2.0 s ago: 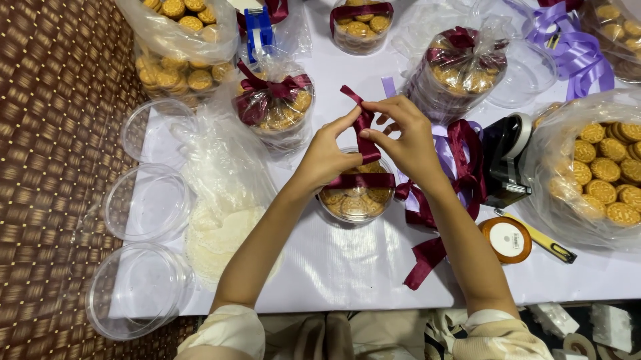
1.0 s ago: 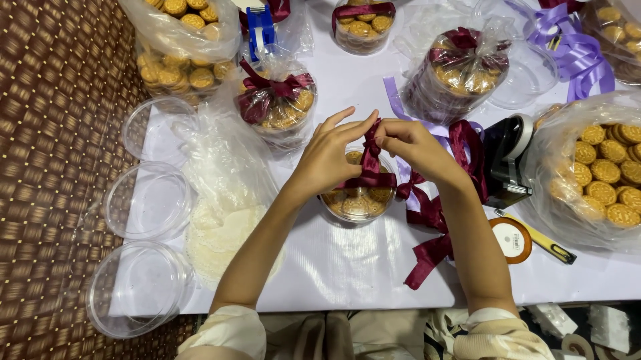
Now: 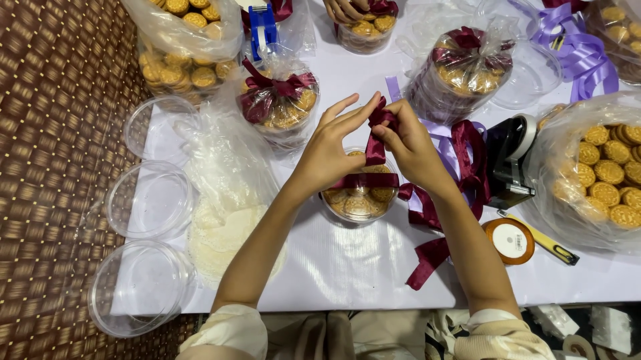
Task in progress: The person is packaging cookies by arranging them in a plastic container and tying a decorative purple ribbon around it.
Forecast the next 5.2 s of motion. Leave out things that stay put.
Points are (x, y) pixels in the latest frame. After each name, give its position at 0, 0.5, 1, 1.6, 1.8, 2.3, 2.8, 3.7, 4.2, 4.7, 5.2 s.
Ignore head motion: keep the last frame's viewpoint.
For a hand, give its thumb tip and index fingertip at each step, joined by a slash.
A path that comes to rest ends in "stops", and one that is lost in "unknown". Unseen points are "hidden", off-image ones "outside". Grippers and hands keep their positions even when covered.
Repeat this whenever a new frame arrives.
maroon satin ribbon bow: (378, 130) (364, 122) (359, 126) (363, 129) (368, 133) (367, 131) (377, 143) (357, 145) stops
left hand: (383, 158)/(377, 96) (366, 147)/(363, 84) (371, 148)/(360, 86) (370, 150)/(366, 87) (377, 154)/(372, 93) (378, 153)/(372, 94) (387, 161)/(394, 105) (357, 144)/(358, 91) (351, 136)/(370, 97) (362, 139)/(369, 105) (360, 140)/(371, 107)
right hand: (376, 125)/(379, 121) (380, 133)/(372, 131) (397, 140)/(365, 127) (394, 129)/(380, 126) (377, 141)/(378, 146) (392, 145)/(370, 132) (387, 122)/(378, 114) (388, 147)/(394, 141) (385, 141)/(380, 126) (376, 134)/(358, 117) (364, 164)/(346, 136)

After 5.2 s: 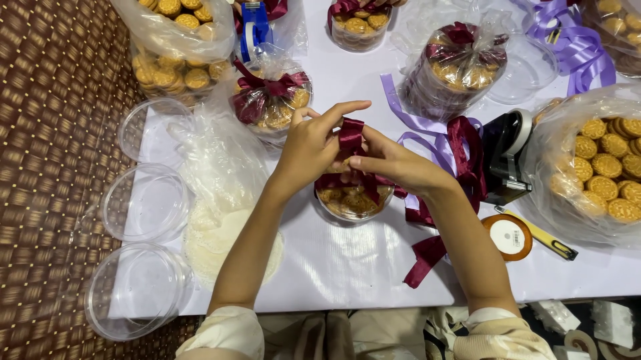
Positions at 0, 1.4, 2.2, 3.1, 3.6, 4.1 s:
maroon satin ribbon bow: (353, 145) (346, 149) (358, 142) (353, 110) (351, 116) (337, 108)
left hand: (352, 138)/(362, 105) (346, 173)/(332, 86) (360, 163)/(363, 101) (343, 112)/(330, 83) (353, 119)/(332, 84) (336, 103)/(307, 87)
right hand: (356, 163)/(338, 135) (355, 152)/(346, 152) (364, 143)/(357, 146) (365, 131)/(363, 111) (362, 132)/(359, 119) (345, 152)/(344, 151)

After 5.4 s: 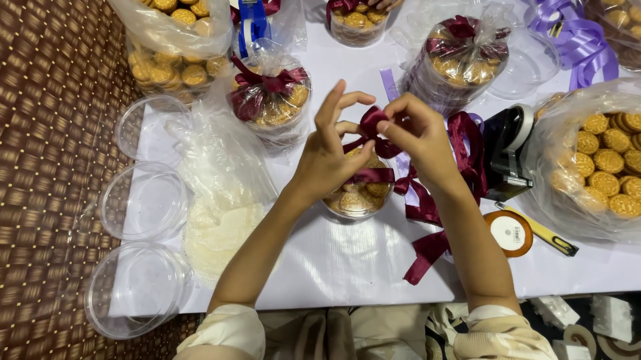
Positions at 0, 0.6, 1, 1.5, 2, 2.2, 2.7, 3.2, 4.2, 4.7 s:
maroon satin ribbon bow: (375, 132) (369, 148) (377, 145) (363, 131) (364, 132) (361, 143) (360, 138) (360, 133) (360, 125) (358, 123)
left hand: (369, 144)/(338, 79) (368, 151)/(325, 64) (373, 152)/(323, 65) (362, 137)/(354, 84) (333, 118)/(332, 86) (357, 133)/(355, 108) (354, 135)/(359, 128) (358, 126)/(362, 118) (359, 121)/(360, 113) (355, 120)/(357, 110)
right hand: (375, 128)/(379, 123) (384, 210)/(366, 117) (379, 151)/(374, 117) (372, 141)/(365, 115) (380, 139)/(381, 124) (376, 147)/(376, 131) (381, 131)/(401, 107) (358, 134)/(357, 141) (379, 122)/(373, 112) (391, 118)/(377, 127)

